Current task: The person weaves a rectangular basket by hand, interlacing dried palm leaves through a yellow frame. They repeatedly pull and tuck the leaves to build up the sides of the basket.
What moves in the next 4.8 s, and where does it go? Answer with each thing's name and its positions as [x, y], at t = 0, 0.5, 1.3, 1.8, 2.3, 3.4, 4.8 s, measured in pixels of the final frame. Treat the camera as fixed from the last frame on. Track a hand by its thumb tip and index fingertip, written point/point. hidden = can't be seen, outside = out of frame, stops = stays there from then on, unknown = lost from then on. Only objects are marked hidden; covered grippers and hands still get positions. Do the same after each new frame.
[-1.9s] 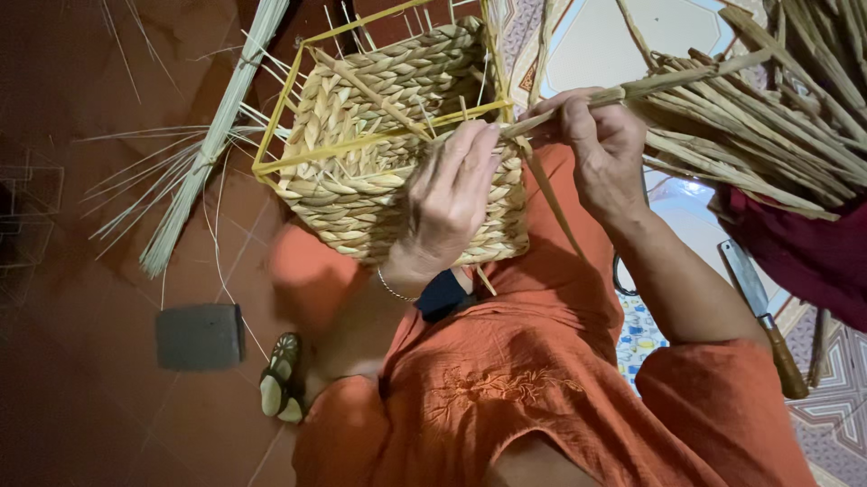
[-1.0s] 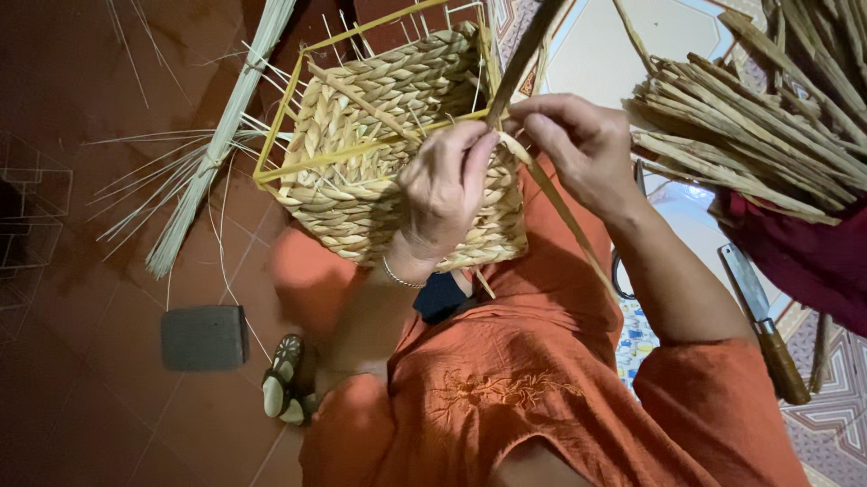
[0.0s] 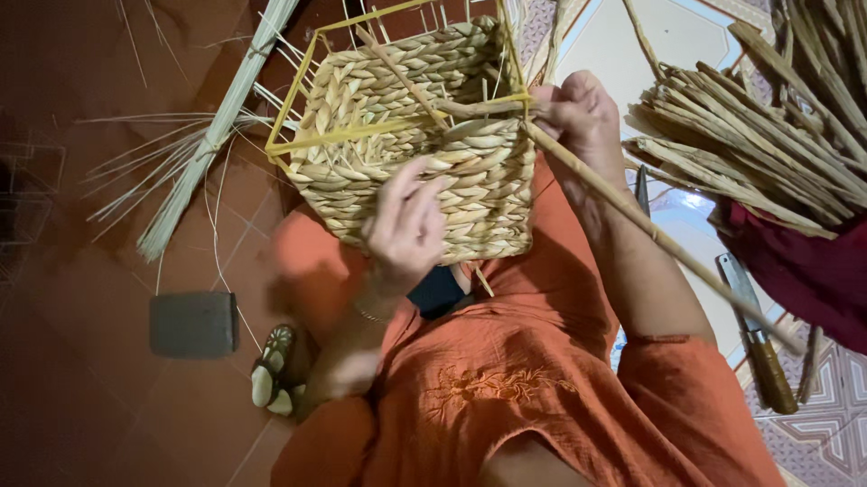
woven basket with yellow frame: [410, 139] [415, 149] [412, 142] [419, 147] [405, 162] [431, 182] [401, 204]
left hand: [425, 196]/[436, 178] [374, 185]/[365, 165] [466, 148]/[468, 122] [464, 145]/[484, 119] [480, 149]/[475, 132] [444, 266]/[443, 257] [391, 196]/[392, 188]
right hand: [548, 106]/[571, 99] [556, 81]/[547, 84] [667, 53]/[620, 58] [549, 128]/[564, 105] [544, 141]/[547, 119] [542, 94]/[532, 113] [503, 108]/[486, 113]

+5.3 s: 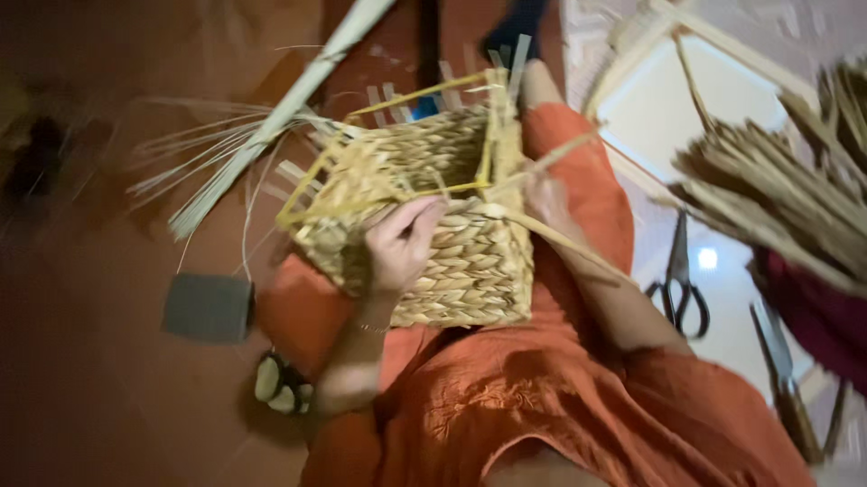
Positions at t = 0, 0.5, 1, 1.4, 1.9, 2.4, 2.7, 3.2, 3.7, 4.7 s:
woven basket with yellow frame: [427, 216] [460, 201] [461, 209] [441, 201] [436, 222] [379, 205] [399, 205] [412, 207] stops
dried palm leaf strip: hidden hidden hidden hidden [692, 135] [588, 134] [677, 134] [640, 126] [590, 147] [642, 142]
left hand: [434, 207]/[438, 194] [453, 200]/[453, 186] [430, 192]/[433, 179] [468, 183]/[465, 164] [486, 179]/[483, 164] [436, 167]/[425, 146] [467, 160]/[463, 140] [479, 165]/[470, 161] [481, 175]/[478, 152] [491, 181]/[495, 176]
right hand: [523, 169]/[520, 165] [583, 177]/[587, 172] [727, 215]/[736, 205] [704, 199]/[712, 196] [708, 162]/[706, 157] [594, 133]/[597, 136] [577, 144]/[587, 140] [536, 151]/[543, 146] [522, 165]/[514, 156] [543, 150]/[552, 139]

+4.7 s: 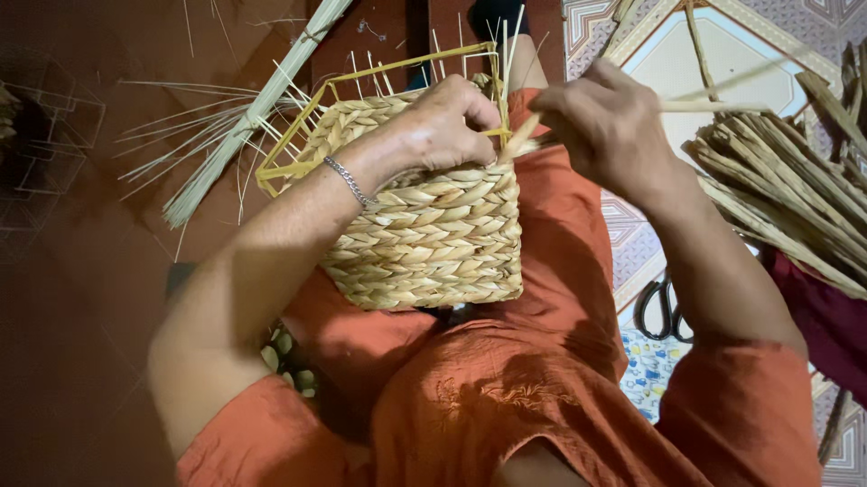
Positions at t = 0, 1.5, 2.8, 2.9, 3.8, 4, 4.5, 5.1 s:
woven basket with yellow frame: [409, 189] [456, 183] [432, 184] [437, 182] [446, 194] [456, 191] [460, 186] [427, 188]
dried palm leaf strip: [650, 106] [468, 150] [475, 159] [480, 159] [411, 205] [419, 203] [470, 183] [477, 178]
long dried palm leaf strip: hidden hidden hidden hidden hidden hidden [729, 214] [529, 211]
left hand: [486, 156]/[490, 150] [346, 205]/[352, 190] [383, 200]/[374, 185] [380, 201]/[371, 198] [339, 211]/[342, 214] [339, 219]/[342, 212] [365, 213]/[365, 205] [370, 226]/[360, 227]
right hand: [540, 120]/[550, 107] [567, 156]/[573, 134] [443, 162]/[463, 161] [437, 164]/[471, 164] [707, 203]/[705, 203] [699, 199]/[702, 194] [670, 185]/[682, 181] [391, 207]/[404, 204]

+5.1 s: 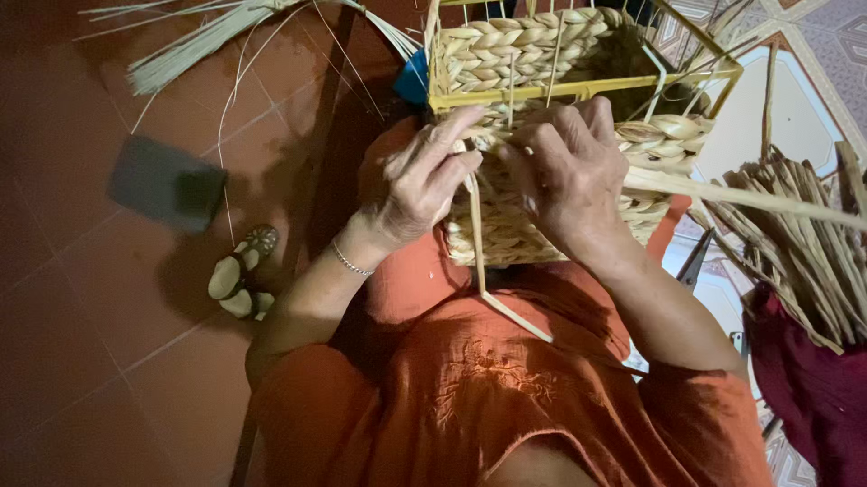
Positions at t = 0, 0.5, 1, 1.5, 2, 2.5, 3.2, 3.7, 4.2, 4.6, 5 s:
dried palm leaf strip: [590, 137] [608, 134] [589, 137] [588, 199] hidden hidden hidden hidden hidden hidden hidden
long dried palm leaf strip: [677, 187] [690, 182] [714, 225] [572, 119] [706, 177] [691, 194] [740, 195] [781, 103] [750, 104] [687, 192] [648, 149]
left hand: [473, 153]/[467, 149] [501, 104]/[506, 65] [496, 101]/[515, 96] [512, 141]/[523, 114] [491, 133]/[496, 137] [512, 100]/[525, 83] [495, 153]/[546, 114] [539, 167]/[524, 147] [533, 161]/[536, 144] [530, 117]/[536, 102] [544, 103]/[541, 74]
right hand: [501, 139]/[525, 139] [486, 176]/[524, 150] [558, 161]/[552, 150] [603, 91]/[605, 111] [566, 138]/[598, 130] [536, 216]/[584, 195] [609, 157]/[590, 157] [578, 153]/[573, 123] [576, 137]/[604, 117] [564, 136]/[587, 147] [579, 189]/[583, 155]

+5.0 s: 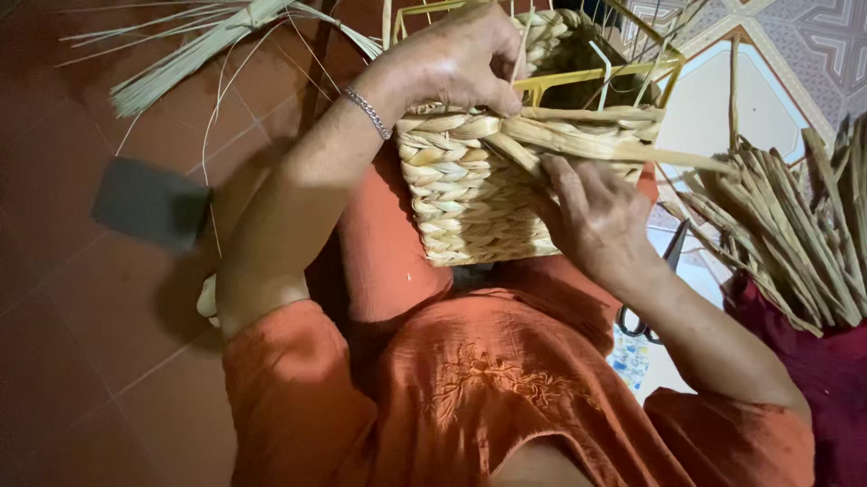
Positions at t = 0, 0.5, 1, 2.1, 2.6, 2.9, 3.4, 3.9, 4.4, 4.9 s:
woven basket with yellow frame: [528, 129] [532, 128] [531, 133] [519, 133] [518, 129] [513, 147] [517, 138] [515, 148] [508, 118] [501, 107]
long dried palm leaf strip: [616, 149] [621, 147] [665, 159] [690, 171] [690, 183] [687, 185] [671, 187] [684, 194] [682, 162] [662, 150]
left hand: [513, 109]/[509, 82] [514, 112]/[520, 83] [507, 111]/[540, 80] [521, 124]/[553, 108] [497, 137]/[523, 130] [505, 132]/[503, 132] [506, 111]/[524, 104] [489, 95]/[503, 95] [459, 24]/[472, 30] outside/[448, 15]
right hand: [553, 190]/[553, 157] [555, 183]/[551, 167] [549, 129]/[544, 99] [531, 154]/[507, 116] [523, 154]/[509, 124] [522, 155]/[530, 148] [498, 149]/[502, 128] [492, 158]/[498, 133] [500, 148]/[495, 126] [497, 137]/[490, 108]

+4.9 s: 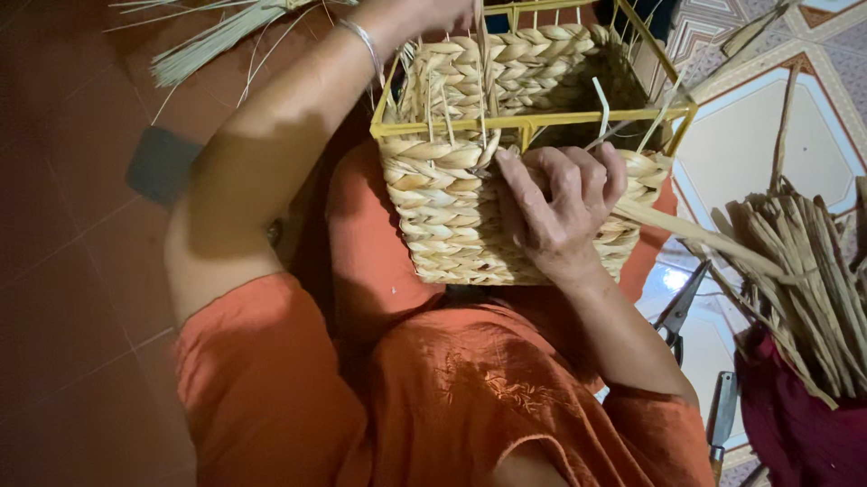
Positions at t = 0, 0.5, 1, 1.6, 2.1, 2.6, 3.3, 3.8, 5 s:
woven basket with yellow frame: [518, 149] [523, 160] [529, 157] [533, 159] [529, 166] [525, 171] [521, 166] [529, 162] [544, 173]
long dried palm leaf strip: [671, 226] [671, 236] [612, 283] [605, 281] [578, 270] [578, 270] [587, 271] [608, 272] [571, 258]
left hand: [500, 21]/[478, 40] [525, 135]/[510, 150] [547, 135]/[527, 133] [578, 158]/[574, 145] [583, 74]/[596, 112] [470, 53]/[482, 60] [525, 175]/[526, 151] [539, 168]/[543, 144] [544, 156]/[556, 139]
right hand: [511, 176]/[506, 151] [553, 212]/[549, 184] [532, 234]/[530, 205] [524, 241]/[534, 220] [580, 197]/[588, 158] [583, 190]/[591, 185] [589, 166]/[601, 153] [575, 188]/[585, 148] [581, 154]/[594, 154]

